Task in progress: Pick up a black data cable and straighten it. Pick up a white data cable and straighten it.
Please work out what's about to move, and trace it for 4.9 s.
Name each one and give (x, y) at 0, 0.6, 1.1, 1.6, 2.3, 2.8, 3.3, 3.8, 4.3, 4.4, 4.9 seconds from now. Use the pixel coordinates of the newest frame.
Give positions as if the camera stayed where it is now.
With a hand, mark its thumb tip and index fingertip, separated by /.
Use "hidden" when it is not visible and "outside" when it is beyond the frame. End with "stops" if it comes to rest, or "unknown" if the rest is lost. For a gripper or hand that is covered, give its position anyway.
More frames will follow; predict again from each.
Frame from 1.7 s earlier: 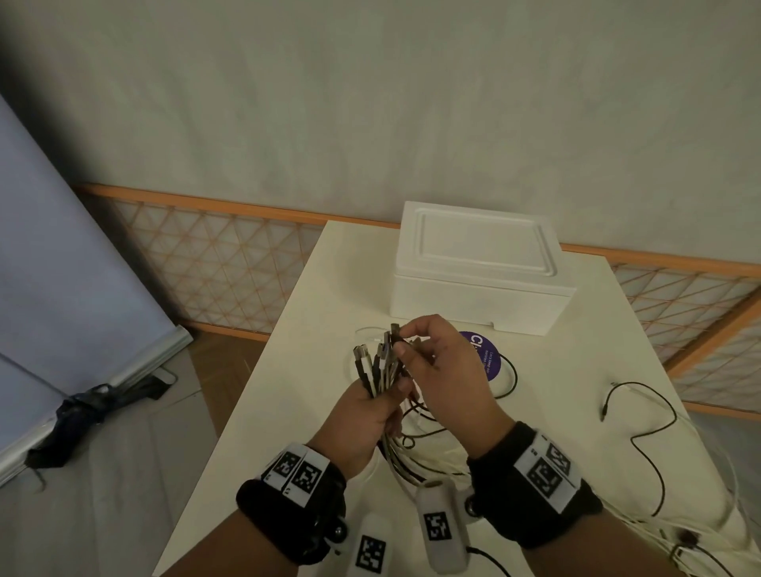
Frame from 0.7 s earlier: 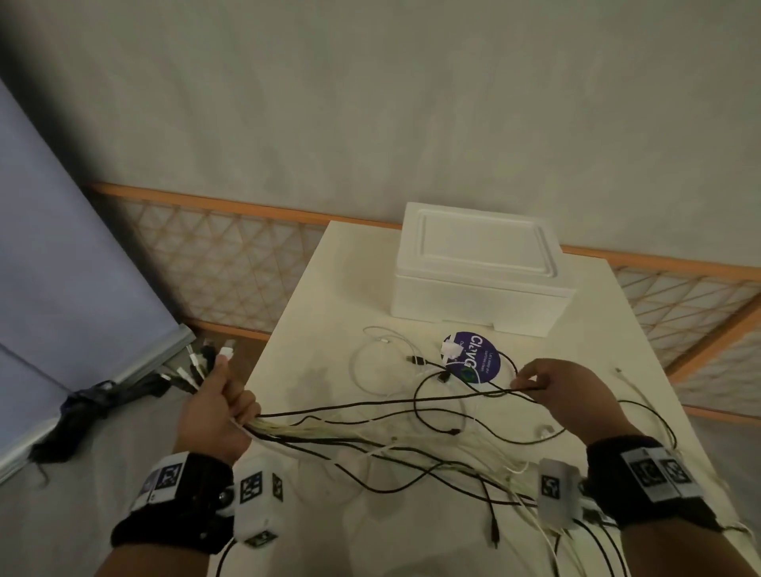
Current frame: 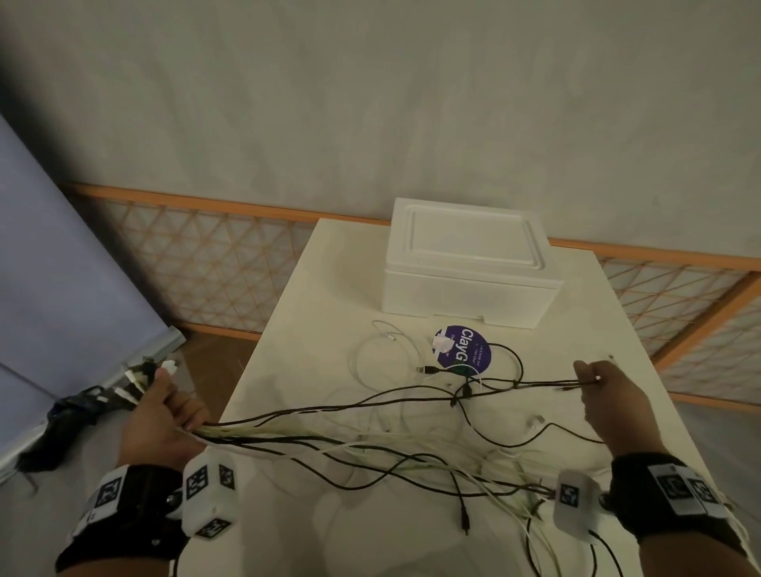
bundle of black and white data cables: (285, 440) (278, 443) (313, 423) (311, 418) (385, 499) (400, 475) (412, 436) (369, 463) (382, 497) (380, 502) (411, 446)
black data cable: (416, 399) (457, 416) hidden hidden hidden hidden hidden hidden hidden hidden hidden
black data cable: (520, 366) (520, 366) (520, 366) (520, 366) (520, 366) (582, 366) (562, 378) (487, 410) (471, 435) (470, 434) (510, 385)
white data cable: (384, 358) (384, 358) (384, 358) (384, 358) (384, 358) (384, 358) (384, 358) (384, 358) (384, 358) (424, 379) (483, 344)
left hand: (167, 365)/(166, 397) (173, 375)/(168, 406) (264, 328)/(260, 367) (179, 339)/(224, 355) (325, 416)/(293, 447) (341, 388)/(341, 411) (391, 357)/(411, 374) (306, 402)/(290, 428) (330, 410)/(320, 437) (330, 409)/(324, 438) (375, 360)/(386, 369)
right hand: (577, 367)/(584, 386) (549, 347)/(558, 309) (384, 440)/(393, 352) (516, 452)/(509, 443) (536, 420)/(535, 403) (514, 378)/(518, 390) (415, 402)/(407, 388) (512, 422)/(526, 401) (458, 397)/(462, 398) (460, 397)/(465, 398) (481, 329)/(487, 332)

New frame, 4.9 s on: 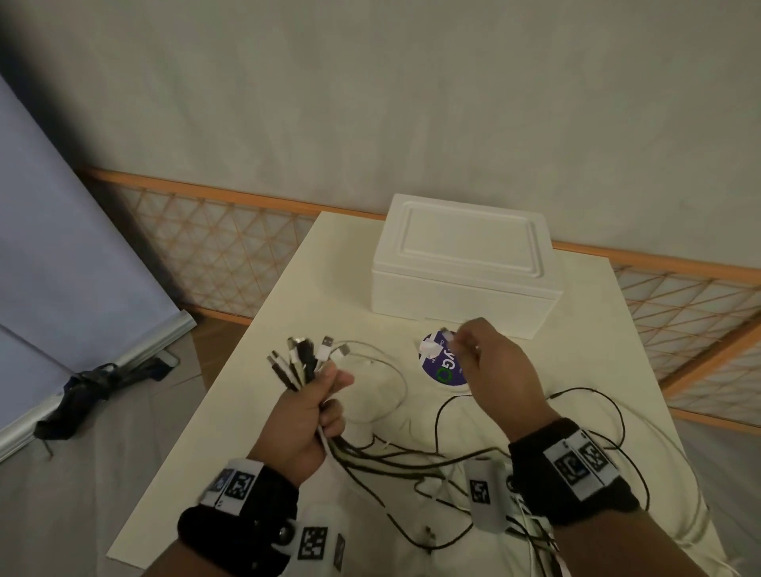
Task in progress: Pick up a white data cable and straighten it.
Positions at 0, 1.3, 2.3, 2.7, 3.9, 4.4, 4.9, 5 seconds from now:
bundle of black and white data cables: (363, 462) (306, 483) (292, 512) (276, 521) (276, 526) (277, 511) (291, 484) (288, 478)
white data cable: (398, 375) (447, 381) (365, 359) (347, 349) (375, 347) (506, 390) (497, 377) (484, 378)
left hand: (335, 367)/(346, 379) (240, 398)/(223, 436) (263, 405)/(239, 429) (272, 418)/(243, 443) (231, 433)/(207, 459) (182, 434)/(167, 465) (195, 388)/(183, 422) (199, 377)/(187, 410)
right hand: (454, 342)/(460, 345) (491, 358)/(481, 358) (368, 398)/(369, 357) (371, 378)/(377, 332) (387, 375)/(383, 384) (665, 309)/(655, 305) (618, 342)/(607, 327) (604, 341)/(594, 328)

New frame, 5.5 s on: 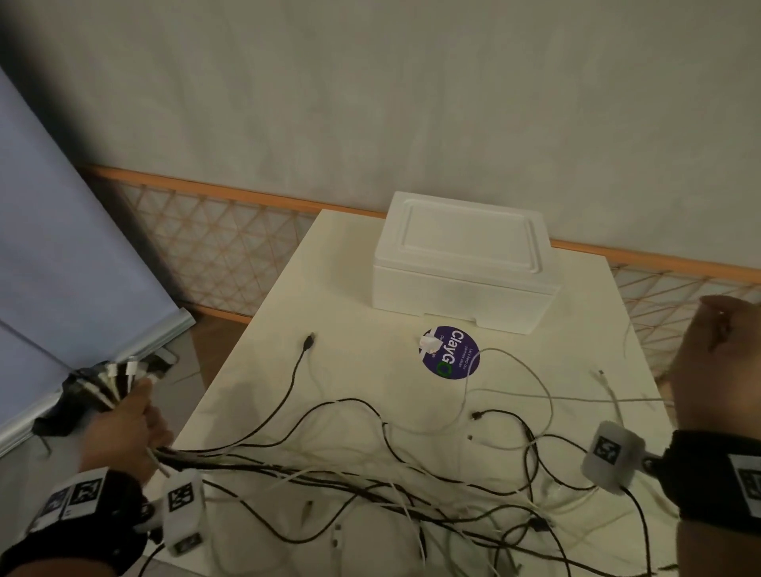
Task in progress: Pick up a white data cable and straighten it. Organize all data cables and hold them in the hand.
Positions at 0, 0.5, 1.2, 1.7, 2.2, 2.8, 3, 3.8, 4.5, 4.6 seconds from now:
bundle of black and white data cables: (268, 468) (319, 444) (284, 460) (348, 426) (341, 417) (338, 417) (356, 429) (334, 388) (319, 409) (327, 411)
white data cable: (541, 395) (431, 371) (349, 396) (407, 336) (355, 392) (392, 414) hidden hidden hidden hidden
left hand: (143, 380)/(133, 411) (322, 340)/(337, 354) (162, 390)/(165, 394) (347, 351)/(358, 346) (298, 339)/(311, 340) (303, 332)/(314, 347) (351, 338)/(347, 366) (225, 327)/(228, 350) (329, 343)/(341, 339) (330, 344)/(342, 334)
right hand: (720, 306)/(707, 300) (352, 404)/(314, 388) (645, 347)/(648, 364) (372, 389)/(358, 352) (411, 430)/(393, 427) (461, 451)/(440, 422) (377, 426)/(377, 357) (502, 408)/(496, 398) (284, 370)/(318, 303) (296, 390)/(302, 331)

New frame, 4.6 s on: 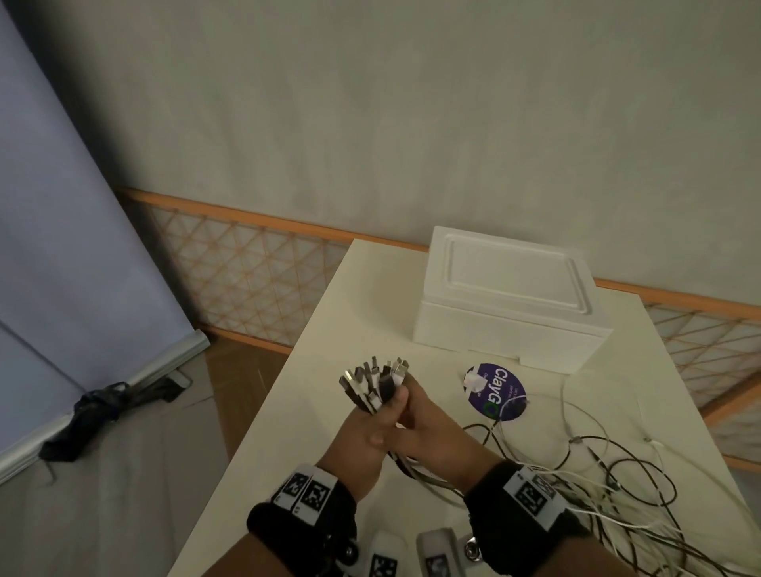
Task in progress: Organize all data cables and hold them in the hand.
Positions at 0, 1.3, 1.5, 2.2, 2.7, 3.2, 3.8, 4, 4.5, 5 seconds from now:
bundle of black and white data cables: (402, 460) (393, 424) (387, 425) (391, 404) (394, 391) (403, 372) (399, 384) (396, 376) (395, 377) (401, 386)
left hand: (404, 389)/(407, 376) (402, 379)/(411, 388) (402, 374)/(400, 383) (365, 371)/(404, 341) (414, 410)/(407, 391) (405, 384)/(396, 374) (391, 357)/(387, 360) (419, 390)/(393, 373) (395, 387)/(384, 367) (395, 350)/(423, 349)
right hand: (371, 437)/(373, 373) (378, 447)/(380, 427) (365, 452)/(357, 422) (374, 440)/(387, 427) (380, 418)/(379, 408) (387, 388)/(391, 392) (376, 406)/(381, 397) (377, 396)/(375, 389) (382, 408)/(380, 390) (372, 404)/(374, 402)

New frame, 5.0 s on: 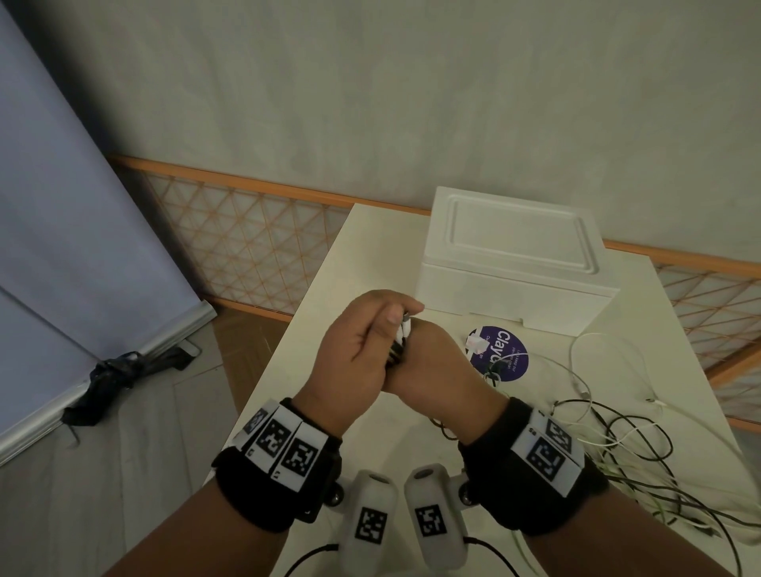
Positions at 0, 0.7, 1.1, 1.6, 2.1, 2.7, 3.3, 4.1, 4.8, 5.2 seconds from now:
bundle of black and white data cables: (398, 343) (376, 347) (384, 349) (397, 420) (390, 415) (351, 345) (369, 363) (372, 365) (373, 362) (385, 407)
left hand: (391, 305)/(420, 304) (393, 394)/(404, 363) (405, 383)/(415, 368) (398, 353)/(400, 361) (408, 346)/(414, 342) (374, 359)/(386, 357) (347, 335)/(354, 306) (357, 305)/(366, 325) (359, 311)/(358, 332) (383, 340)/(374, 346)
right hand: (370, 362)/(372, 359) (325, 368)/(352, 349) (338, 374)/(365, 307) (347, 356)/(341, 294) (357, 371)/(354, 310) (365, 373)/(362, 355) (380, 386)/(365, 387) (367, 399)/(383, 397) (356, 389)/(370, 396) (367, 402)/(363, 390)

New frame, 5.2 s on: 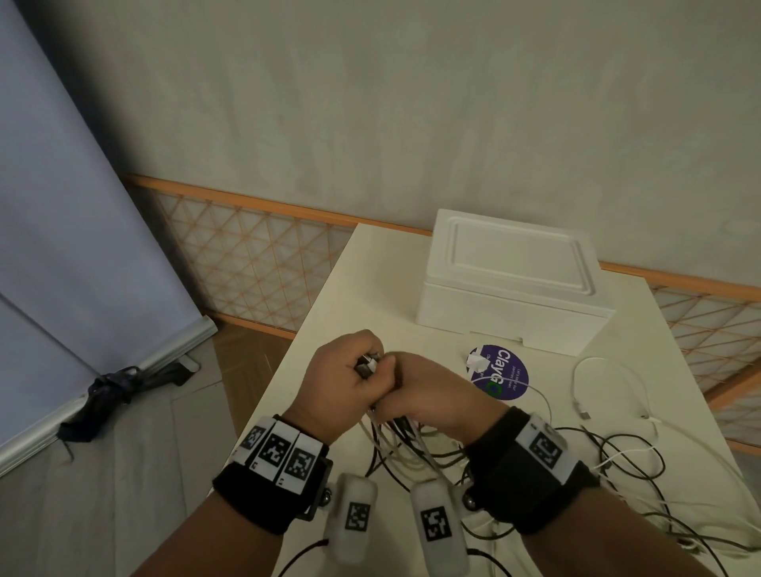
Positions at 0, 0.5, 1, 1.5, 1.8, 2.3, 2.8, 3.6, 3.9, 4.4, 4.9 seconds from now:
bundle of black and white data cables: (390, 422) (371, 383) (388, 381) (385, 383) (383, 370) (387, 375) (382, 381) (425, 411) (415, 412) (424, 376) (407, 360)
left hand: (389, 356)/(380, 362) (366, 342)/(389, 361) (392, 349)/(418, 343) (385, 355)/(415, 340) (358, 343)/(388, 314) (413, 387)/(415, 345) (408, 379)/(415, 373) (413, 419)/(417, 393) (416, 459)/(421, 398) (413, 393)/(384, 333) (381, 365)/(355, 341)
right hand: (373, 417)/(368, 405) (355, 424)/(362, 412) (354, 414)/(369, 411) (355, 412)/(363, 397) (355, 395)/(371, 387) (370, 405)/(374, 402) (371, 433)/(357, 408) (369, 437)/(398, 432) (384, 432)/(388, 423) (384, 402)/(382, 392) (371, 379)/(373, 372)

